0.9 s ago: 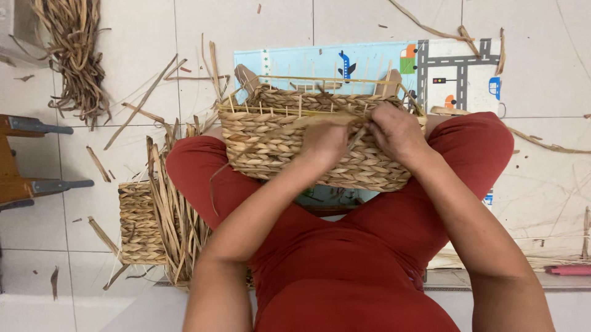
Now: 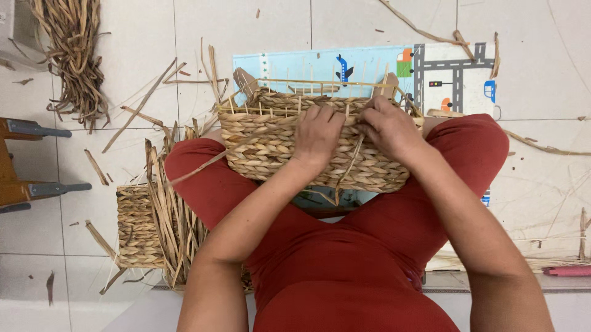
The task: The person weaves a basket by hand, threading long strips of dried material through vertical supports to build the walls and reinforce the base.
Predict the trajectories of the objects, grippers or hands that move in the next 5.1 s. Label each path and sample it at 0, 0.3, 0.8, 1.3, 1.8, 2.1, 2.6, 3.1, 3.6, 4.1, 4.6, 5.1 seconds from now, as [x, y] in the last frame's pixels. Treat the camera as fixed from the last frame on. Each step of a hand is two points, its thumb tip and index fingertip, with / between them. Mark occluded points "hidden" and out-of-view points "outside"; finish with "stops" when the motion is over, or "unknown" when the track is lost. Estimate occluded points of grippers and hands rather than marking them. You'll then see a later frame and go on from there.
long dried weaving strip: [222, 156] [226, 158] [261, 170] [237, 177] [239, 178] [243, 183] [337, 134] [226, 168] [235, 146] [263, 103] [264, 109] [257, 113]
dried weaving strip: [351, 163] [352, 162] [353, 158] [342, 133] [330, 109] [324, 96] [340, 59] [326, 63] [326, 64] [333, 182] [309, 189] [305, 184]
left hand: [339, 123]/[343, 114] [341, 123]/[342, 116] [351, 147]/[344, 135] [332, 126]/[324, 115] [346, 122]/[345, 120] [352, 124]/[350, 128] [322, 124]/[327, 119] [320, 119]/[323, 115] [317, 123]/[316, 119] [319, 202]/[319, 197] [337, 133]/[339, 132] [317, 128]/[318, 124]
right hand: [361, 128]/[363, 120] [362, 125]/[364, 120] [366, 114]/[367, 109] [352, 113]/[359, 107] [359, 116]/[363, 117] [359, 122]/[364, 117] [352, 112]/[352, 108] [351, 111]/[352, 106] [335, 117]/[340, 115] [338, 117]/[342, 114] stops

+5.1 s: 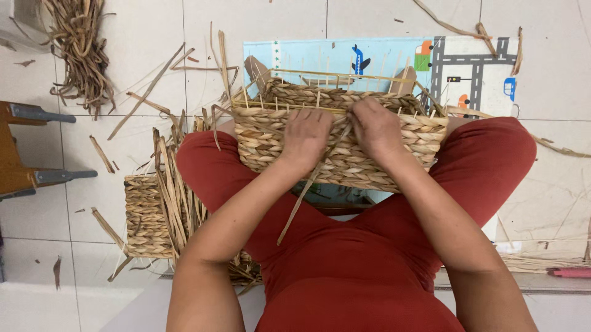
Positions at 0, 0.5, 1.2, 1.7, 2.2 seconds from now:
long dried weaving strip: [263, 107] [264, 141] [257, 131] [274, 126] [292, 120]
dried weaving strip: [310, 182] [319, 171] hidden hidden [316, 131]
left hand: [324, 124]/[326, 121] [330, 169]/[322, 151] [336, 123]/[341, 113] [336, 113]/[336, 113] [338, 122]/[341, 126]
right hand: [349, 115]/[352, 113] [348, 126]/[351, 122] [350, 130]/[353, 128] [347, 136]/[344, 129] [345, 134]/[343, 124]

